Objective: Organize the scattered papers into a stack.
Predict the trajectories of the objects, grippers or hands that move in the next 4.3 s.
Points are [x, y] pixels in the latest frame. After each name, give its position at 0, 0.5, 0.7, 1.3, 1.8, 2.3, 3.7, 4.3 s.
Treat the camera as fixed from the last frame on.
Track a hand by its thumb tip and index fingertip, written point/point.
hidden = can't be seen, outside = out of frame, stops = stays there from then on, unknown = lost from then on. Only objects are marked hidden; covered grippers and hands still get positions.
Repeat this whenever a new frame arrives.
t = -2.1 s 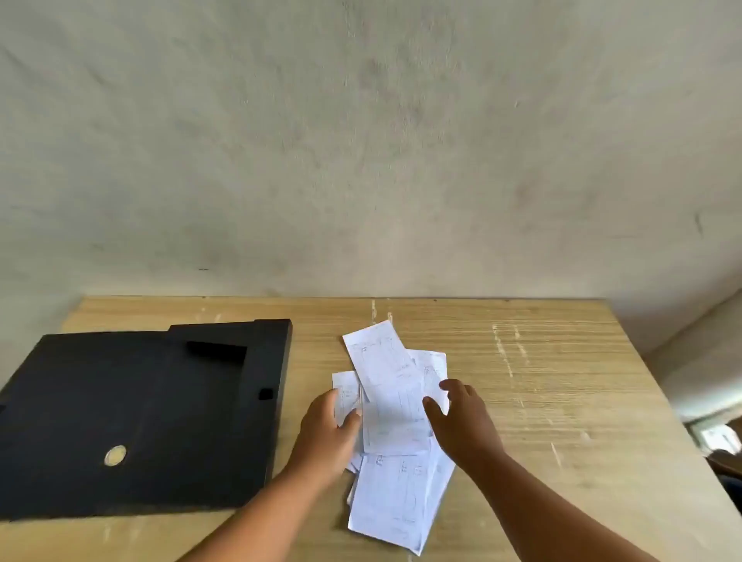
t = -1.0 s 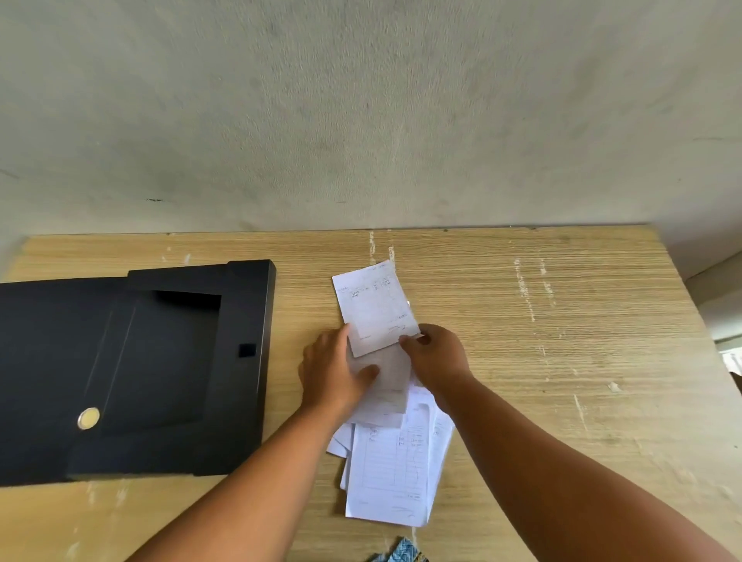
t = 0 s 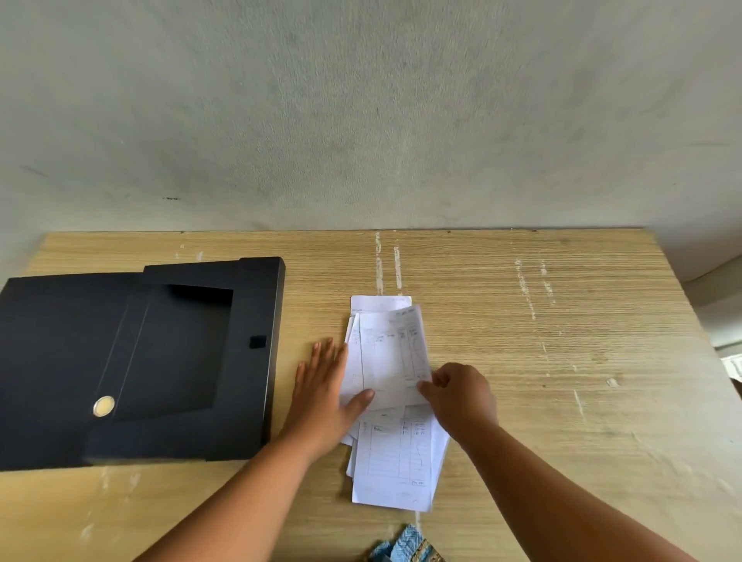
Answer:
stack of white paper receipts: [392, 400] [386, 406] [386, 413] [384, 419] [382, 418] [378, 409] [381, 361] [382, 360]
left hand: [372, 388]/[340, 336] [366, 414]/[354, 366] [367, 429]/[353, 379] [373, 459]/[359, 399] [372, 461]/[359, 399] [374, 462]/[360, 399] [365, 377]/[355, 336] [363, 378]/[356, 335]
right hand: [421, 384]/[438, 398] [427, 403]/[459, 393] [426, 410]/[463, 390] [398, 416]/[420, 411] [394, 420]/[404, 414] [376, 411]/[388, 402] [390, 340]/[396, 339] [401, 350]/[397, 348]

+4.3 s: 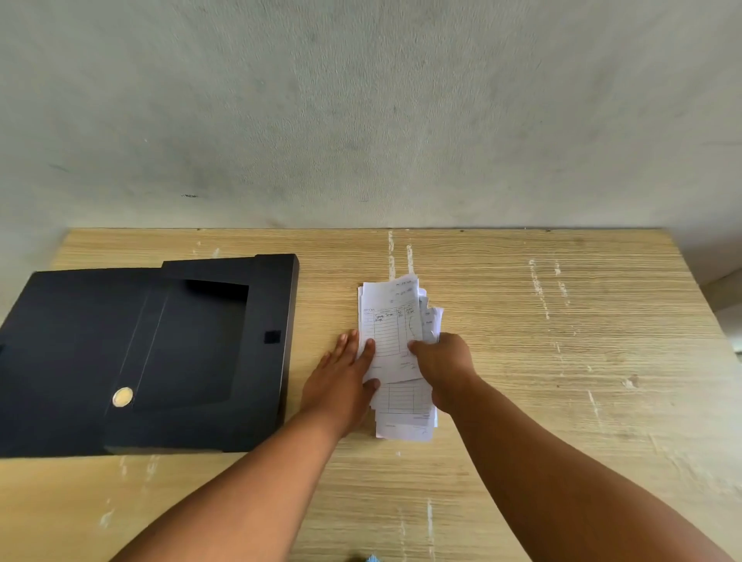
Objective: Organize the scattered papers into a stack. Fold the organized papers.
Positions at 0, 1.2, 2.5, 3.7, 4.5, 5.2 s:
stack of white paper receipts: [395, 357] [410, 372] [417, 387] [415, 384] [406, 372] [417, 384]
left hand: [376, 375]/[369, 332] [383, 366]/[377, 357] [383, 353]/[396, 363] [407, 371]/[404, 361] [383, 382]/[380, 373] [386, 363]/[381, 360]
right hand: [414, 347]/[410, 345] [434, 373]/[437, 362] [454, 360]/[433, 364] [432, 379]/[433, 358] [436, 397]/[436, 398] [447, 361]/[448, 362]

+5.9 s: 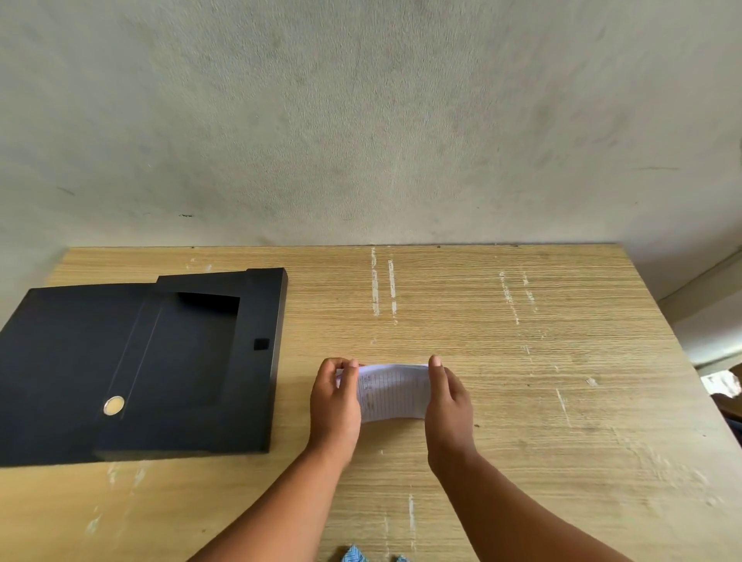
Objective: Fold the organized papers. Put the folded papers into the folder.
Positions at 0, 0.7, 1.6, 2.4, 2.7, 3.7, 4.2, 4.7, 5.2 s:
stack of white paper receipts: [392, 390] [394, 363] [376, 390] [370, 386] [379, 395] [144, 357] [194, 361] [203, 354] [183, 355]
left hand: [354, 359]/[357, 373] [354, 350]/[362, 356] [349, 361]/[347, 356] [351, 385]/[353, 371] [354, 388]/[347, 368] [137, 361]/[133, 347] [194, 369]/[187, 350] [220, 359]/[211, 358] [46, 382]/[23, 380]
right hand: [437, 357]/[419, 384] [443, 352]/[417, 358] [412, 399]/[414, 387] [400, 391]/[394, 389] [402, 409]/[402, 396] [241, 368]/[261, 355] [250, 379]/[281, 355] [249, 379]/[282, 357] [135, 387]/[157, 357]

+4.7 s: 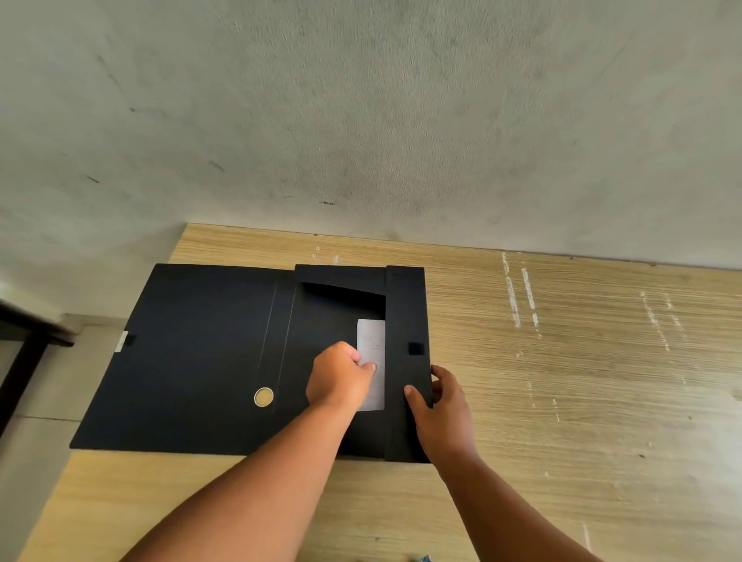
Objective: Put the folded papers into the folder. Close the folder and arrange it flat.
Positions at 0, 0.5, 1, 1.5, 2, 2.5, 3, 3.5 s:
black box folder: [278, 359] [278, 359] [287, 356] [306, 354] [375, 335] [386, 348] [385, 348] [450, 324]
left hand: [372, 360]/[360, 357] [203, 368]/[174, 362] [94, 381]/[84, 388] [111, 313]/[189, 319] [345, 364]/[326, 317] [363, 394]/[345, 347] [375, 395]/[353, 343] [452, 363]/[433, 313]
right hand: [406, 384]/[431, 363] [306, 385]/[320, 355] [159, 407]/[196, 370] [126, 305]/[171, 301] [398, 315]/[389, 324] [421, 381]/[451, 345] [434, 388]/[457, 345] [509, 360]/[526, 323]

